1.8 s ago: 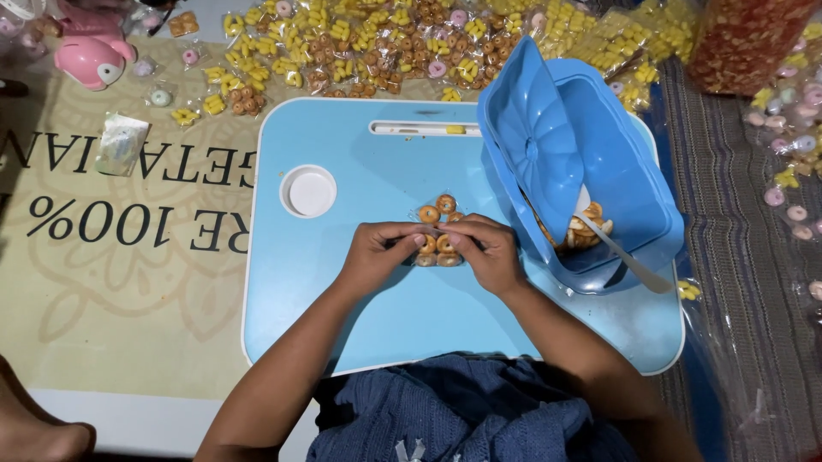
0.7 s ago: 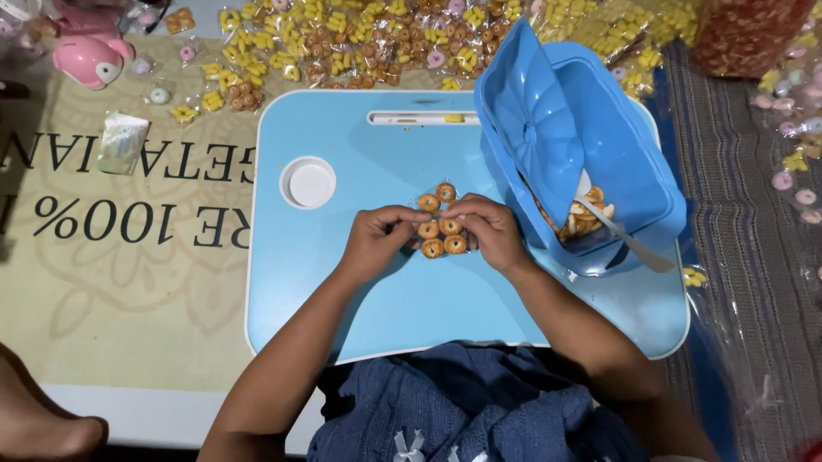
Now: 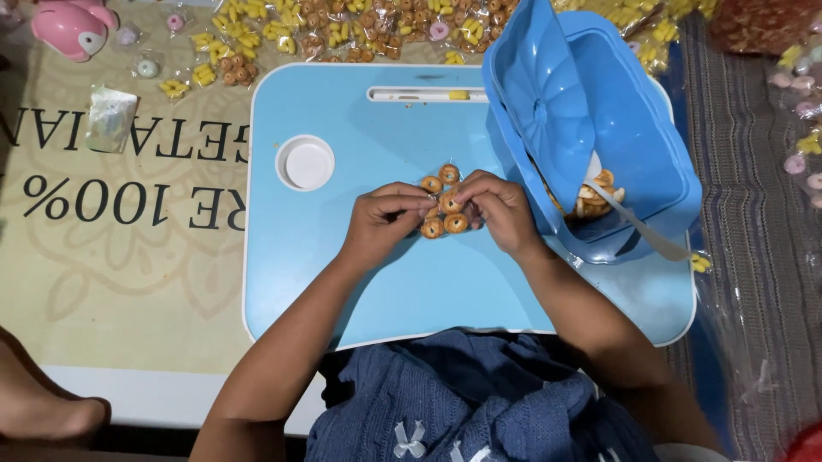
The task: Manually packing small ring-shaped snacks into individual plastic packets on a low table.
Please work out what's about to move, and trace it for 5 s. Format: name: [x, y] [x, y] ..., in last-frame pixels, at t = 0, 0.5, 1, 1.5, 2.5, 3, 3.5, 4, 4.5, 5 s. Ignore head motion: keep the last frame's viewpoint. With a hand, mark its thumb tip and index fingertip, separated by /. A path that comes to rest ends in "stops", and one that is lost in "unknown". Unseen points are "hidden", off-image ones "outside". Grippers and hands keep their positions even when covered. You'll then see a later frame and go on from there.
clear packet of brown ring snacks: [442, 182] [442, 182] [442, 182] [442, 182] [438, 187] [420, 213] [405, 191] [428, 203] [432, 228] [435, 249]
left hand: [425, 210]/[433, 205] [413, 206]/[430, 200] [431, 214]/[431, 196] [425, 206]/[431, 194] [401, 187]/[406, 163] [423, 208]/[416, 163] [398, 185]/[384, 151] [411, 195]/[408, 165] [425, 204]/[425, 200] [439, 230]/[440, 227]
right hand: [472, 190]/[458, 201] [452, 205]/[452, 200] [445, 215]/[446, 189] [445, 210]/[441, 200] [443, 212]/[439, 182] [438, 218]/[430, 203] [445, 208]/[439, 192] [447, 211]/[439, 204] [444, 214]/[453, 190] [439, 218]/[431, 208]

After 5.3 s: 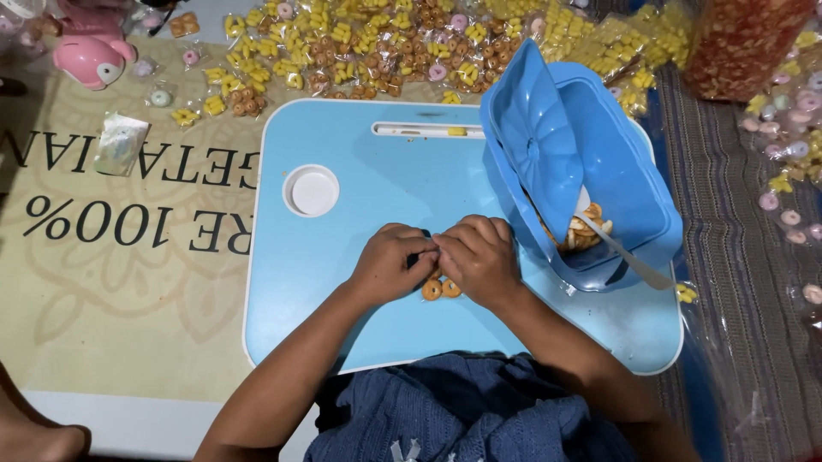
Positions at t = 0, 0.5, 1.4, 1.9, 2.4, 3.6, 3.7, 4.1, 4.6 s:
clear packet of brown ring snacks: [441, 280] [434, 286] [439, 274] [423, 224] [420, 219] [422, 229] stops
left hand: [434, 255]/[434, 259] [434, 259]/[418, 273] [433, 253]/[431, 263] [394, 210]/[406, 212] [392, 206]/[402, 200] [396, 212]/[405, 196] stops
right hand: [445, 241]/[435, 241] [441, 248]/[436, 253] [458, 222]/[449, 223] [457, 227]/[449, 249] [453, 229]/[445, 227] [465, 227]/[459, 254] [463, 231]/[466, 262] [464, 230]/[465, 258] [463, 230]/[456, 230]

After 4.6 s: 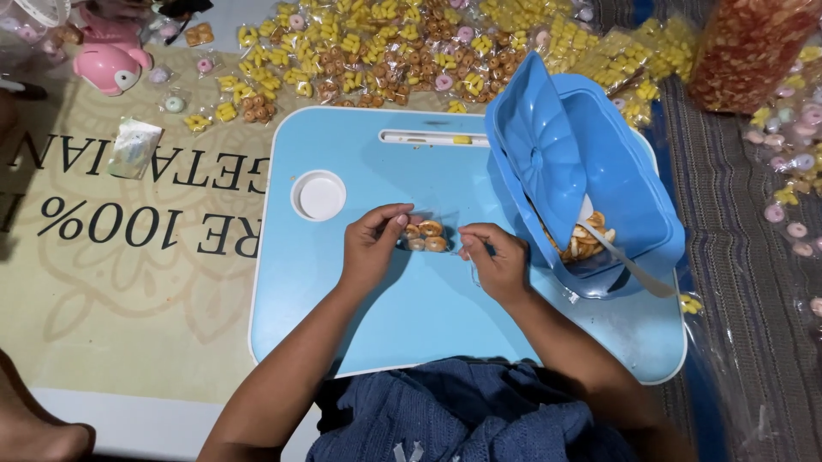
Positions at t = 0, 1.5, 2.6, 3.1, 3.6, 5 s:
clear packet of brown ring snacks: [426, 234] [433, 244] [436, 242] [439, 244] [438, 244] [447, 250]
left hand: [404, 217]/[413, 206] [416, 224]/[426, 218] [418, 224]/[427, 217] [426, 236]/[431, 217] [435, 246]/[439, 230] [426, 243]/[437, 234]
right hand: [467, 235]/[461, 235] [484, 236]/[462, 240] [469, 229]/[454, 219] [439, 254]/[441, 236] [442, 252]/[443, 238] [461, 238]/[452, 234]

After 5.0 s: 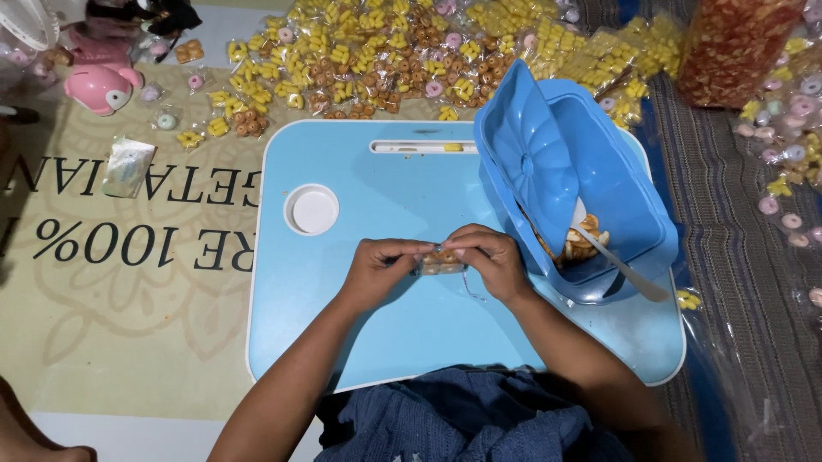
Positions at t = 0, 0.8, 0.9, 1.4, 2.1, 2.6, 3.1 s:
left hand: [419, 252]/[430, 244] [419, 251]/[426, 235] [419, 250]/[426, 236] [412, 249]/[428, 243] [432, 258]/[427, 225] [410, 243]/[411, 222] [371, 306]/[383, 294]
right hand: [454, 246]/[445, 242] [450, 243]/[441, 231] [451, 242]/[442, 235] [463, 243]/[444, 246] [442, 253]/[433, 248] [443, 260]/[440, 233] [446, 247]/[437, 230]

